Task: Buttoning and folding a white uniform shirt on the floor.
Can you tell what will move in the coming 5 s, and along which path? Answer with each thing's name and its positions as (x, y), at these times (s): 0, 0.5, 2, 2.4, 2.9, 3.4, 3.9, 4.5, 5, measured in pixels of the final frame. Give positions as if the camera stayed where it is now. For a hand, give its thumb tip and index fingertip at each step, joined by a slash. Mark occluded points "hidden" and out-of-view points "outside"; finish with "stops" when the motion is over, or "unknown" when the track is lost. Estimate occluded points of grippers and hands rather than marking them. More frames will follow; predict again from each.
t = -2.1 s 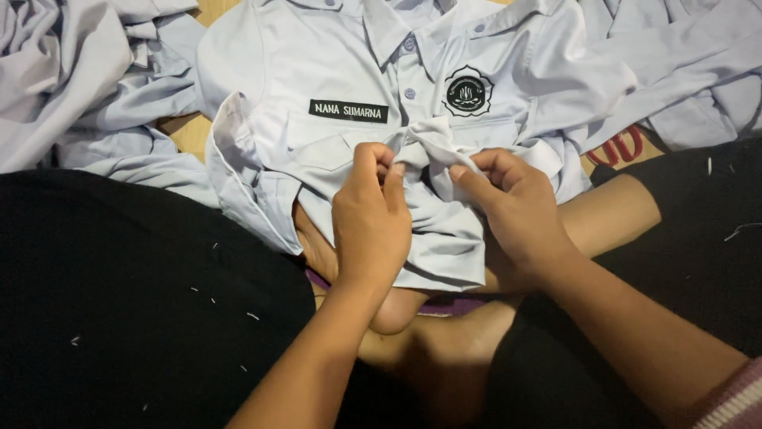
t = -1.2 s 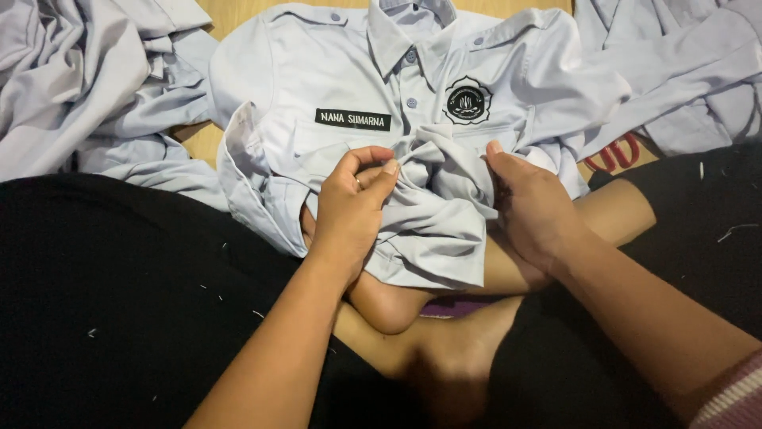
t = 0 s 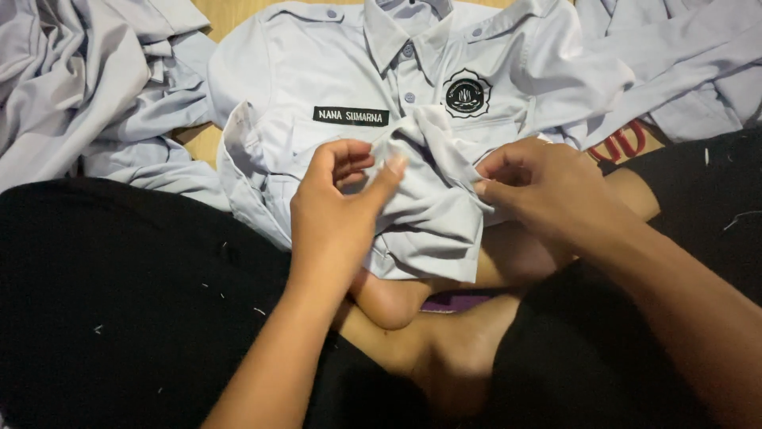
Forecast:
white uniform shirt with black name tag: (414, 143) (421, 144) (423, 153) stops
left hand: (398, 161)/(369, 151) (412, 207)/(396, 207) (445, 273)/(443, 247) (429, 222)/(404, 200) (433, 213)/(417, 213) (435, 213)/(411, 201) (440, 245)/(426, 203) (441, 236)/(434, 225) (448, 229)/(421, 246)
right hand: (480, 190)/(480, 180) (469, 184)/(469, 184) (456, 244)/(455, 230) (446, 220)/(452, 197) (428, 224)/(446, 203) (430, 229)/(444, 209) (434, 226)/(454, 212) (466, 250)/(479, 254) (462, 239)/(491, 250)

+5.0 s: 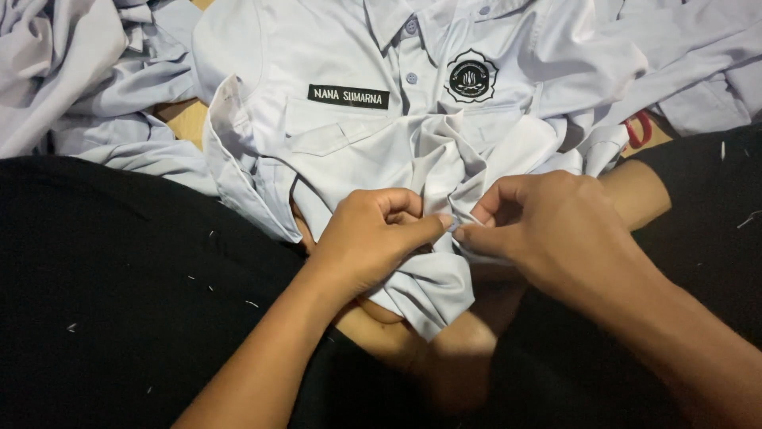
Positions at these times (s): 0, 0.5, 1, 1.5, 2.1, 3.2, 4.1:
left hand: (450, 220)/(421, 239) (449, 231)/(416, 243) (446, 229)/(415, 244) (451, 237)/(408, 249) (441, 223)/(414, 245) (429, 190)/(423, 204) (403, 187)/(370, 186)
right hand: (464, 231)/(494, 243) (461, 241)/(481, 249) (461, 231)/(479, 248) (467, 234)/(474, 249) (449, 234)/(461, 231) (426, 200)/(448, 210) (414, 214)/(425, 206)

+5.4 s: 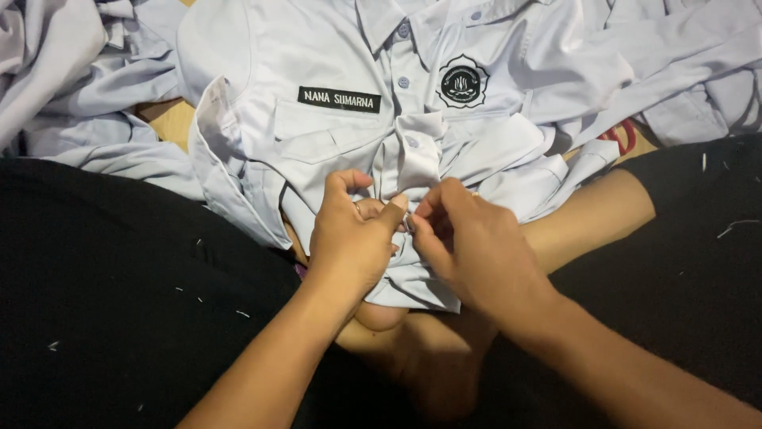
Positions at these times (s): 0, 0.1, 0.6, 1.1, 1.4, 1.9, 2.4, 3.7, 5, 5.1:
left hand: (405, 198)/(375, 187) (404, 199)/(371, 194) (407, 200)/(376, 193) (407, 209)/(373, 192) (409, 213)/(370, 199) (419, 221)/(389, 195) (424, 210)/(386, 201) (421, 205)/(396, 186) (431, 213)/(401, 186) (423, 203)/(402, 182)
right hand: (415, 226)/(429, 217) (417, 228)/(430, 221) (422, 214)/(427, 221) (417, 224)/(432, 225) (430, 224)/(422, 223) (418, 203)/(433, 217) (424, 213)/(432, 217) (435, 202)/(434, 208) (440, 223)/(442, 219) (441, 217)/(444, 214)

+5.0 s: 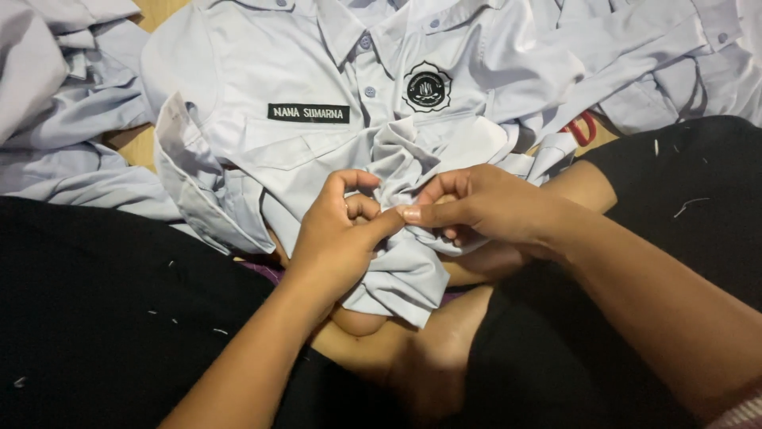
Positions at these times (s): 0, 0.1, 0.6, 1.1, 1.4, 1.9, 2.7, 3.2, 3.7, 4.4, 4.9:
white uniform shirt with black name tag: (387, 153) (385, 151) (388, 154) (386, 151) (387, 152) (380, 153) (377, 150) (379, 148) (373, 132) (381, 97) (374, 108)
left hand: (403, 212)/(373, 190) (395, 204)/(374, 186) (407, 215)/(399, 210) (389, 196)/(372, 191) (383, 173)/(379, 190) (388, 178)/(388, 197) (241, 145)/(228, 162) (246, 137)/(216, 150) (173, 21)/(157, 27) (173, 6)/(145, 47) (147, 4)/(195, 63)
right hand: (414, 223)/(416, 219) (414, 216)/(418, 213) (420, 200)/(432, 223) (424, 178)/(430, 195) (443, 182)/(422, 185) (402, 210)/(417, 212) (467, 137)/(484, 146) (483, 122)/(495, 129) (533, 40)/(565, 87) (549, 34)/(540, 42) (549, 41)/(529, 53)

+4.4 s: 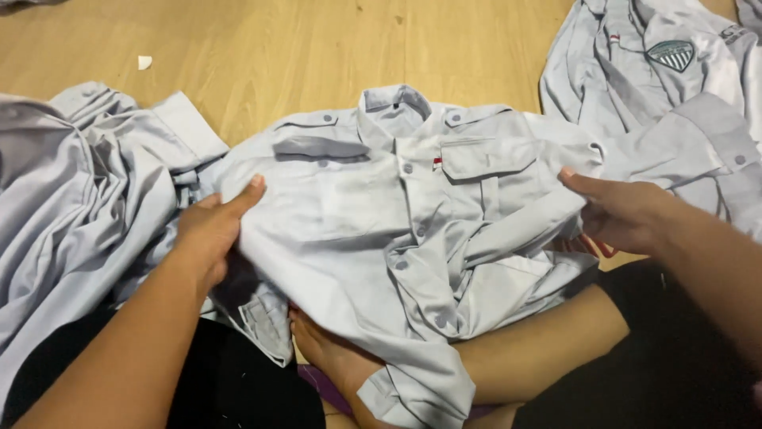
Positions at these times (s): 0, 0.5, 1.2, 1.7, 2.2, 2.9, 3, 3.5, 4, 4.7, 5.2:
white uniform shirt with black name tag: (414, 230) (408, 241) (406, 212) (406, 184) (410, 183) (410, 192) (411, 194) (409, 164) (414, 166) (410, 164) (414, 172)
left hand: (263, 180)/(237, 195) (245, 181)/(270, 206) (250, 141)/(248, 149) (250, 166)/(252, 174) (283, 174)/(247, 207) (249, 206)/(229, 212) (235, 189)/(229, 192) (273, 174)/(282, 174) (299, 201)/(305, 192) (229, 145)/(250, 190) (224, 180)/(229, 189)
right hand: (561, 177)/(555, 179) (561, 188)/(545, 190) (578, 139)/(572, 155) (567, 146)/(558, 151) (559, 189)/(576, 208) (554, 219)/(558, 215) (567, 196)/(576, 204) (583, 140)/(578, 139) (527, 180)/(531, 183) (616, 131)/(602, 170) (626, 145)/(618, 144)

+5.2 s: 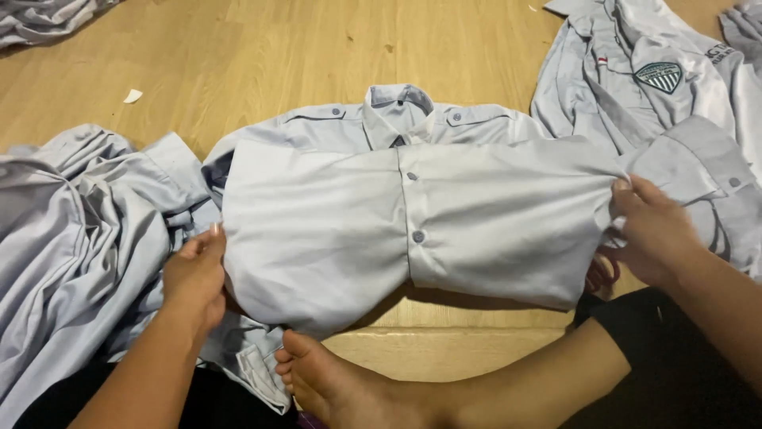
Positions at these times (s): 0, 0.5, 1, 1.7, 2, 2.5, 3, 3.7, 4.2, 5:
white uniform shirt with black name tag: (407, 210) (405, 215) (407, 214) (407, 219) (407, 214) (407, 208) (400, 185) (403, 197) (408, 197) (396, 206)
left hand: (218, 225)/(224, 231) (278, 261)/(260, 257) (202, 248)/(209, 245) (238, 263)/(233, 249) (231, 237)/(211, 250) (218, 222)/(230, 239) (260, 235)/(264, 235) (186, 276)/(187, 240) (203, 276)/(199, 258) (290, 285)/(280, 271)
right hand: (618, 179)/(610, 175) (578, 225)/(595, 240) (621, 205)/(608, 214) (593, 234)/(600, 228) (596, 226)/(603, 215) (597, 198)/(580, 227) (554, 217)/(546, 219) (599, 220)/(604, 238) (633, 253)/(625, 224) (439, 278)/(425, 277)

